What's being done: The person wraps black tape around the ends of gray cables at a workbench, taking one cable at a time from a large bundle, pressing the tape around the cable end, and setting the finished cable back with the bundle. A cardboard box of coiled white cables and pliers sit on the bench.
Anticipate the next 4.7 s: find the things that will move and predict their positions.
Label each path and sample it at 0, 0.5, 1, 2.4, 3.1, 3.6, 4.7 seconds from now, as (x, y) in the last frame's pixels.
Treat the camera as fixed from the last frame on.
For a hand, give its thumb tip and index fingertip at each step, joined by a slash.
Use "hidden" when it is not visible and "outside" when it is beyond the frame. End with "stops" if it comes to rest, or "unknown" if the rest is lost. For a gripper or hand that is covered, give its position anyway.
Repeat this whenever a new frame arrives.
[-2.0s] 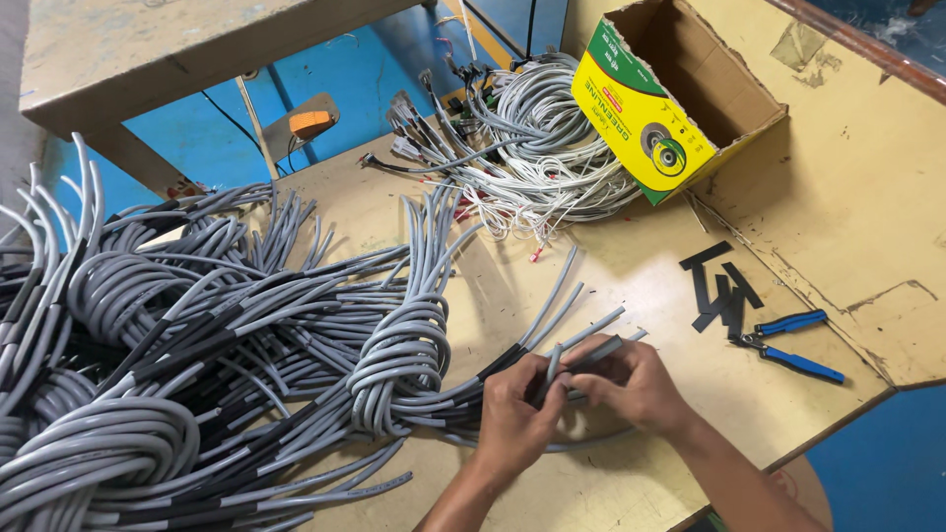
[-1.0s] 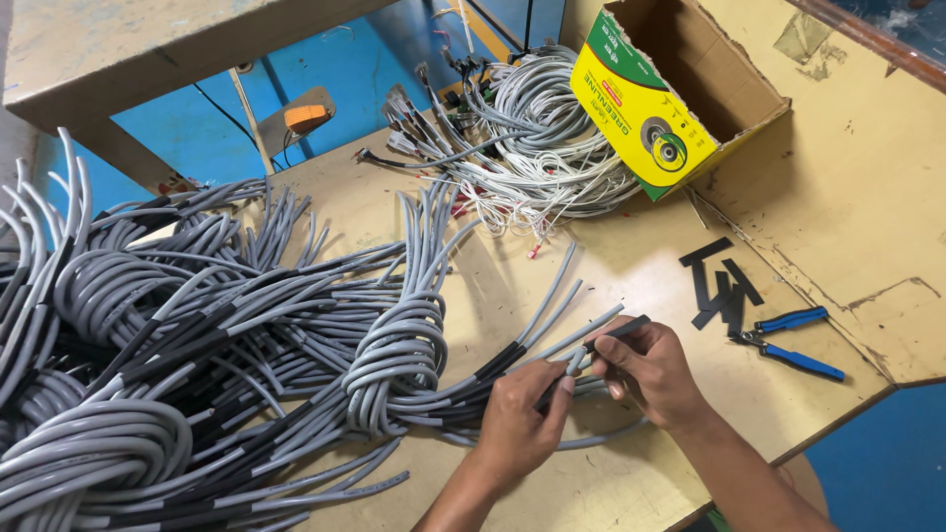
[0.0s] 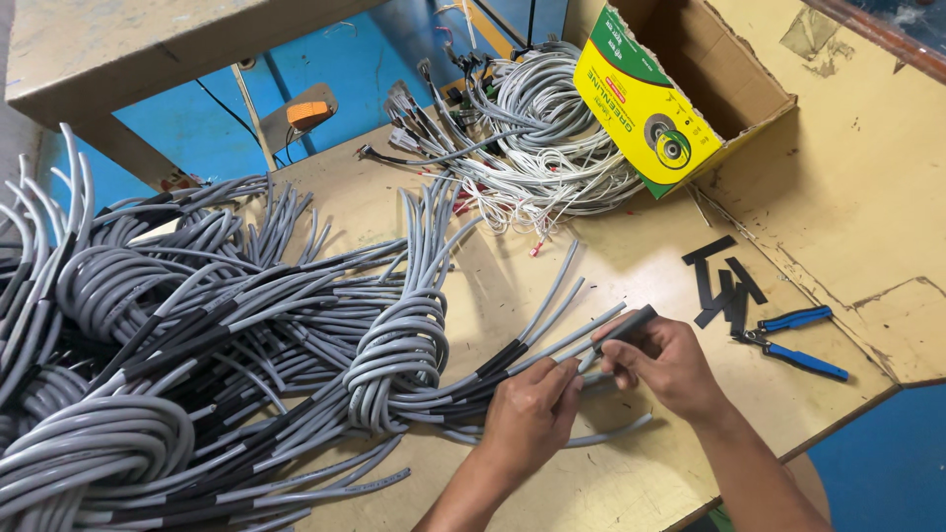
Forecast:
black sleeve strip: (625, 327) (606, 344) (600, 358) (583, 376) (565, 385) (581, 385) (517, 422)
left hand: (577, 383)/(578, 367) (575, 388)/(578, 368) (572, 395)/(572, 355) (537, 356)/(535, 348) (537, 364)/(535, 360) (591, 385)/(584, 371) (526, 427)/(508, 420)
right hand: (609, 345)/(600, 340) (594, 368)/(591, 360) (597, 367)/(588, 364) (589, 378)/(576, 370) (571, 394)/(560, 386) (594, 368)/(589, 365) (616, 360)/(609, 366)

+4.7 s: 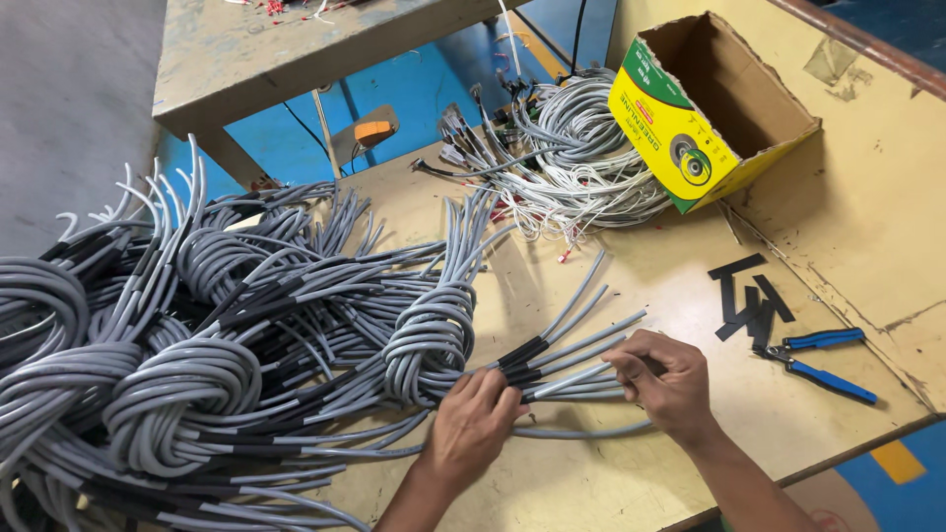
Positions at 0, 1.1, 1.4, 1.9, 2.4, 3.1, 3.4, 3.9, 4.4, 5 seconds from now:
black sleeve strip: (514, 396) (489, 393) (489, 393) hidden hidden hidden hidden hidden hidden hidden
black sleeve strip: (727, 297) (727, 297) (725, 297) (614, 335) (602, 362) (610, 364) (597, 358) (603, 357) (642, 331) (658, 332)
left hand: (527, 408)/(511, 400) (585, 428)/(582, 412) (578, 376)/(589, 357) (563, 355)/(567, 350) (561, 352)/(564, 367) (571, 370)/(569, 368) (571, 370)/(563, 375) (567, 366)/(560, 372) (578, 376)/(581, 368) (585, 382)/(595, 360)
right hand: (615, 357)/(609, 362) (683, 324)/(694, 308) (719, 315)/(744, 308) (605, 351)/(606, 341) (587, 374)/(582, 358) (592, 369)/(585, 365) (619, 343)/(583, 365) (587, 371)/(583, 360) (632, 336)/(625, 334) (645, 341)/(639, 342)

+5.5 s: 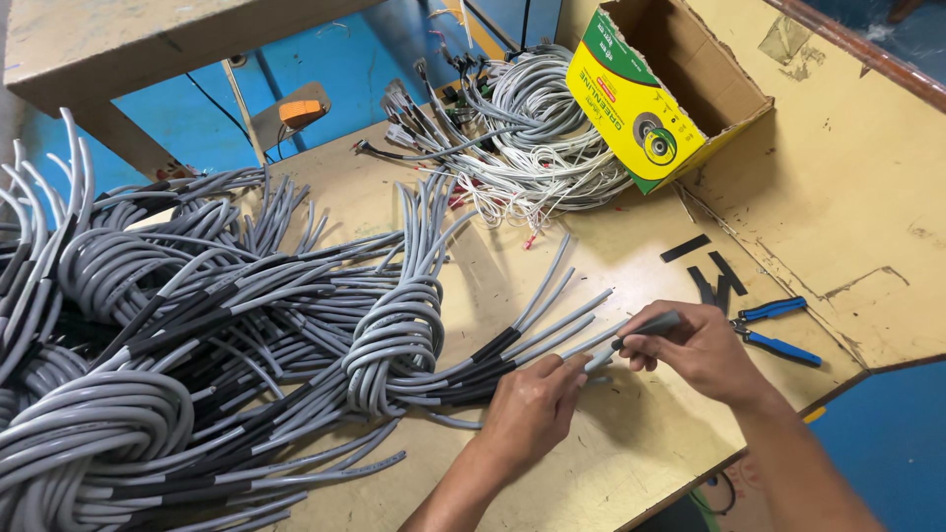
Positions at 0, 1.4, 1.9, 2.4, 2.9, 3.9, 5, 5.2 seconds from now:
black sleeve strip: (647, 328) (619, 336) (593, 334) (613, 325) (591, 341) (597, 336) (576, 344) (579, 350)
left hand: (580, 382)/(588, 358) (577, 379)/(581, 364) (567, 366)/(571, 355) (560, 373)/(558, 367) (551, 376)/(552, 367) (552, 375)/(549, 372) (548, 374)/(545, 373) (565, 368)/(566, 339)
right hand: (633, 344)/(625, 337) (607, 358)/(597, 351) (590, 347)/(582, 339) (609, 331)/(598, 331) (589, 349)/(579, 347) (628, 322)/(597, 327) (609, 326)/(589, 318) (603, 326)/(595, 326)

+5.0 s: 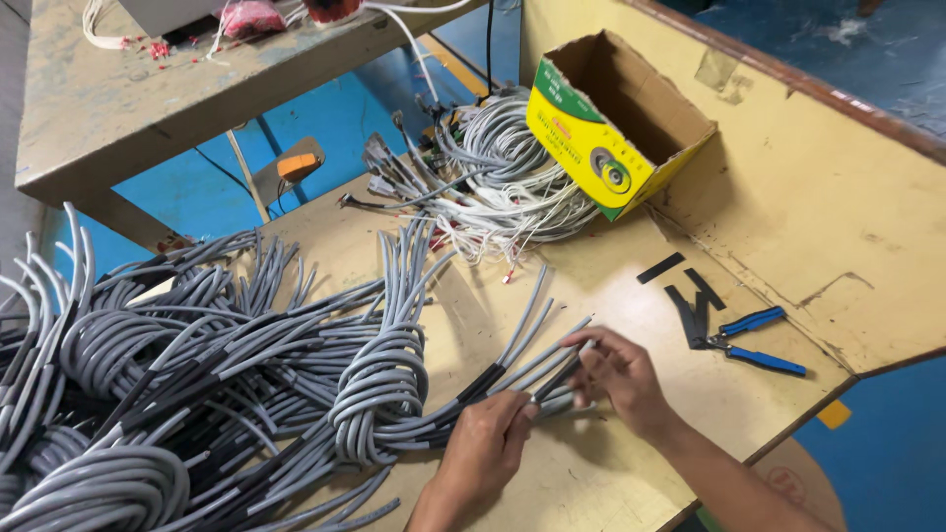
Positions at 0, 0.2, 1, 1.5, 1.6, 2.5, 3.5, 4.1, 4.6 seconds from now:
knotted gray cable bundle: (380, 389) (380, 386) (389, 387) (396, 385) (394, 387) (257, 382) (367, 389) stops
black sleeve strip: (559, 378) (559, 385) (486, 421) hidden hidden hidden hidden hidden hidden
left hand: (530, 412)/(528, 412) (544, 406)/(544, 377) (511, 442)/(499, 439) (393, 295)/(368, 289) (412, 283)/(408, 313) (125, 317)/(102, 306) (499, 418)/(487, 364) (538, 380)/(536, 368) (539, 379)/(534, 371)
right hand: (588, 357)/(570, 351) (582, 358)/(575, 359) (611, 335)/(601, 341) (572, 376)/(566, 359) (572, 377)/(567, 360) (586, 357)/(583, 322) (597, 368)/(609, 330) (561, 362)/(550, 363) (599, 330)/(581, 346)

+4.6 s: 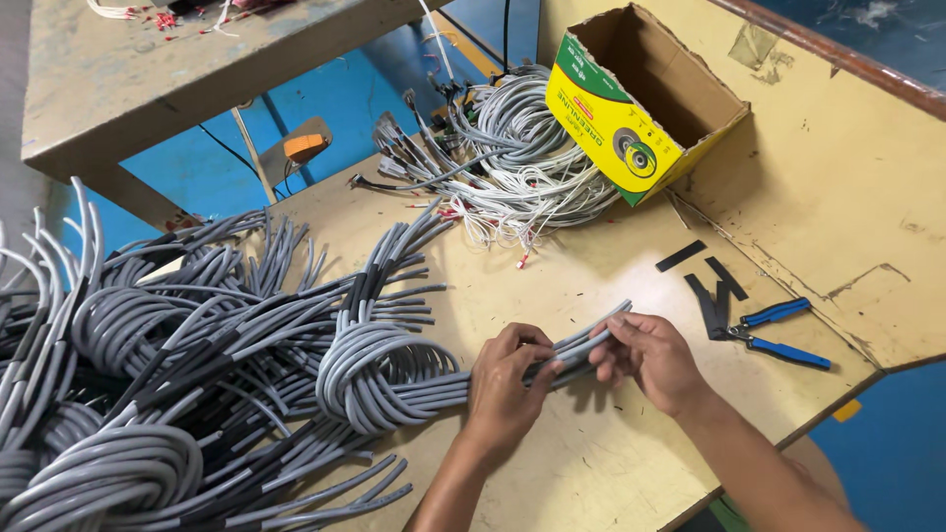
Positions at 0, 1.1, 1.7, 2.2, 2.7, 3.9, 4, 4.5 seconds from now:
black sleeve strip: (680, 256) (664, 273) (655, 258) (580, 323) (599, 324) (570, 355) stops
left hand: (556, 367)/(551, 358) (525, 343)/(534, 333) (529, 346)/(531, 315) (561, 342)/(558, 336) (563, 345)/(564, 353) (559, 357)/(555, 331) stops
right hand: (618, 318)/(598, 335) (670, 273)/(671, 266) (657, 263)/(659, 258) (605, 314)/(603, 308) (595, 344)/(588, 322) (565, 369)/(554, 347) (565, 370)/(558, 349) (564, 362)/(555, 340)

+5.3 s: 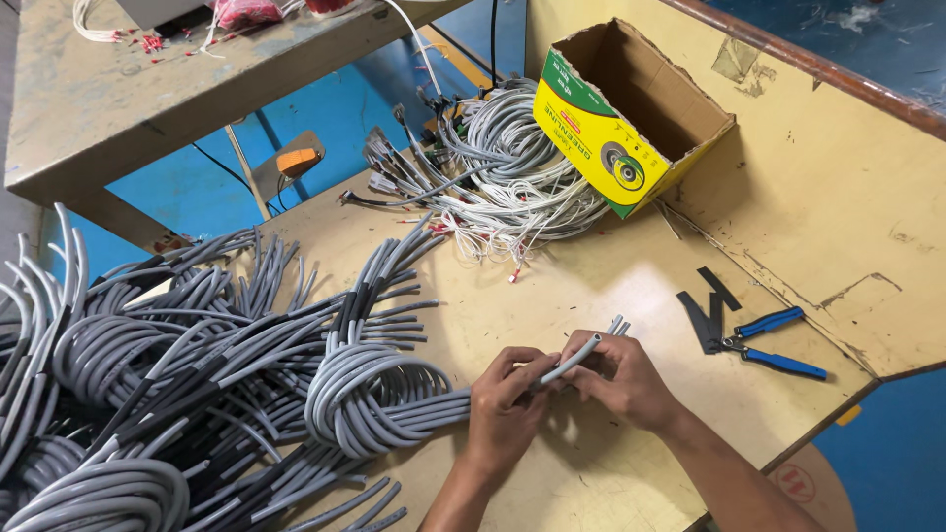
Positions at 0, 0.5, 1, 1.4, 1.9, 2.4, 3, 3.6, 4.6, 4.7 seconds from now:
left hand: (546, 392)/(556, 357) (543, 392)/(555, 359) (547, 391)/(557, 360) (546, 391)/(558, 358) (548, 392)/(557, 354) (549, 390)/(559, 353) (550, 388)/(560, 353) (545, 387)/(560, 357) (547, 372)/(550, 357) (547, 371)/(550, 356)
right hand: (568, 373)/(564, 372) (569, 374)/(567, 371) (571, 373)/(566, 368) (574, 372)/(566, 368) (571, 376)/(569, 369) (572, 382)/(576, 374) (574, 385)/(575, 374) (569, 385)/(580, 374) (558, 387)/(547, 370) (555, 385)/(545, 369)

